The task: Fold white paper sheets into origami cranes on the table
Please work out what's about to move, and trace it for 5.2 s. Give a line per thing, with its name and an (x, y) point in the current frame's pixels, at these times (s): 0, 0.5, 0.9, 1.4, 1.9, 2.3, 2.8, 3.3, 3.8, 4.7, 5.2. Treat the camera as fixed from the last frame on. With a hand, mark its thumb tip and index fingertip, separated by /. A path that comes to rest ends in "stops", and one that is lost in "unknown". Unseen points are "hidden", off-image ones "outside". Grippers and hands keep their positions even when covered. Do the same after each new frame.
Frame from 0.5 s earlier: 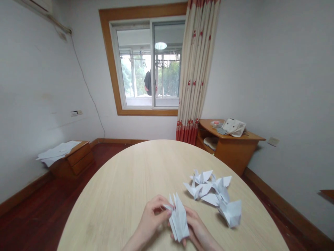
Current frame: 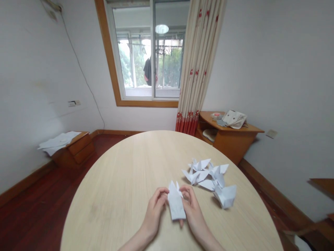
white paper crane: (176, 202) (175, 199) (174, 197) (175, 194) (175, 195) (176, 196) (178, 203) (183, 217) (178, 211) (180, 239) outside
left hand: (168, 195)/(170, 195) (173, 200)/(169, 198) (171, 198)/(171, 197) (174, 201)/(175, 196) (173, 201)/(175, 197) (174, 202)/(172, 189) (177, 209)/(178, 207) (175, 232)/(186, 230) (175, 204)/(173, 207) (184, 241)/(181, 230) outside
right hand: (176, 194)/(178, 191) (176, 197)/(180, 181) (176, 199)/(174, 192) (175, 198)/(176, 194) (176, 197)/(176, 195) (180, 194)/(181, 186) (183, 194)/(177, 191) (186, 189)/(187, 186) (182, 195)/(180, 190) (182, 233)/(190, 214) outside

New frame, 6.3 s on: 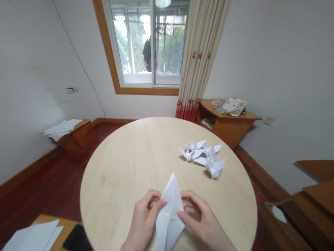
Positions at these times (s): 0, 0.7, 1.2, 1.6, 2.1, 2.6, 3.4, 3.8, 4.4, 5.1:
white paper crane: (170, 213) (171, 203) (171, 201) (172, 206) (166, 205) (166, 204) (155, 193) (138, 184) (133, 183) (124, 163)
left hand: (166, 199)/(163, 203) (163, 203)/(163, 195) (163, 201)/(164, 197) (166, 205)/(172, 215) (162, 211)/(175, 221) (169, 203)/(164, 184) (143, 186)/(152, 178) (140, 174)/(140, 169) (143, 185)/(142, 168) (157, 183)/(164, 178)
right hand: (176, 209)/(175, 200) (183, 201)/(180, 187) (181, 194)/(178, 183) (185, 199)/(178, 195) (182, 203)/(171, 197) (165, 210)/(163, 190) (164, 179)/(166, 185) (143, 193)/(142, 195) (152, 192)/(147, 179) (218, 167)/(222, 167)

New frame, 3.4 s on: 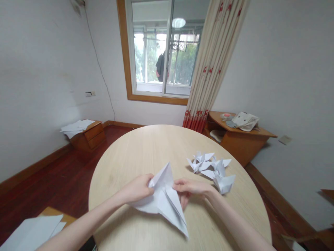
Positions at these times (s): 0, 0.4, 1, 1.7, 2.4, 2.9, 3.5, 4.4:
white paper crane: (163, 199) (147, 188) (140, 188) (134, 166) stops
white paper crane: (224, 183) (224, 183) (224, 183) (223, 182) (198, 230) (186, 230) (189, 234) (175, 206)
left hand: (149, 191)/(158, 185) (146, 179)/(146, 175) (147, 191)/(147, 174) (165, 189)/(172, 185) (187, 226)/(191, 212) (178, 233)/(183, 231) (180, 226)/(183, 242) (178, 215)/(179, 208)
right hand: (170, 187)/(171, 194) (149, 199)/(148, 201) (156, 200)/(153, 185) (227, 182)/(231, 183) (208, 203)/(202, 214) (194, 212)/(189, 222) (192, 205)/(195, 219) (174, 216)/(173, 204)

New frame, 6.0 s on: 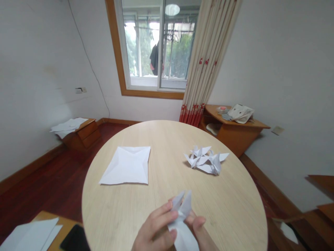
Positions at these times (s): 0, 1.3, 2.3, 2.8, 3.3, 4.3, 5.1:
white paper crane: (182, 223) (172, 206) (189, 241) (182, 236) (181, 222) (175, 212) (171, 226)
left hand: (171, 244)/(178, 241) (168, 208)/(168, 208) (174, 243)/(180, 249) (162, 232)/(171, 239) (159, 224)/(167, 221) (168, 219)/(164, 210) (167, 208)/(165, 213)

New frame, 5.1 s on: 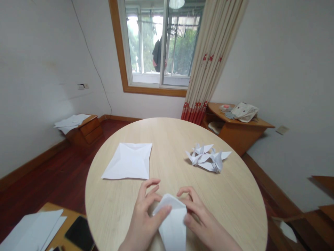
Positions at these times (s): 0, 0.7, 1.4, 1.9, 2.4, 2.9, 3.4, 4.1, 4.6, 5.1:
white paper crane: (172, 220) (168, 208) (177, 216) (181, 216) (182, 204) (133, 158) (131, 157) stops
white paper crane: (196, 160) (196, 160) (196, 160) (196, 160) (196, 160) (196, 160) (195, 156) (183, 176) (170, 202) (171, 197)
left hand: (168, 202)/(166, 207) (162, 196)/(163, 190) (166, 198)/(167, 193) (152, 228)/(170, 230) (158, 218)/(162, 206) (132, 156)/(124, 151) (142, 159)/(142, 155) (164, 186)/(165, 180) (174, 199)/(171, 203) (168, 196)/(168, 198)
right hand: (178, 213)/(169, 206) (177, 203)/(178, 211) (185, 200)/(193, 214) (191, 197)/(181, 182) unknown

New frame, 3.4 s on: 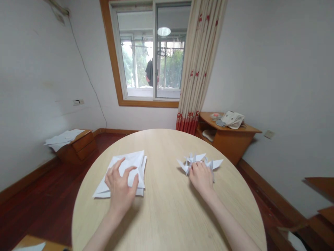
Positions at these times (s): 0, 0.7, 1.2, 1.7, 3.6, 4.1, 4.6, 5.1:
white paper crane: (188, 167) (175, 189) (162, 220) (164, 214) (171, 230) (168, 221) (169, 228) (166, 231)
left hand: (134, 174)/(135, 170) (156, 203)/(158, 195) (166, 216)/(164, 221) (161, 213)/(162, 216) (162, 228)/(161, 232) (164, 235)/(165, 221) (164, 229)/(168, 233) (161, 237)/(159, 240)
right hand: (192, 168)/(192, 170) (183, 179)/(181, 176) (193, 219)/(179, 198) (166, 220)/(166, 216) unknown

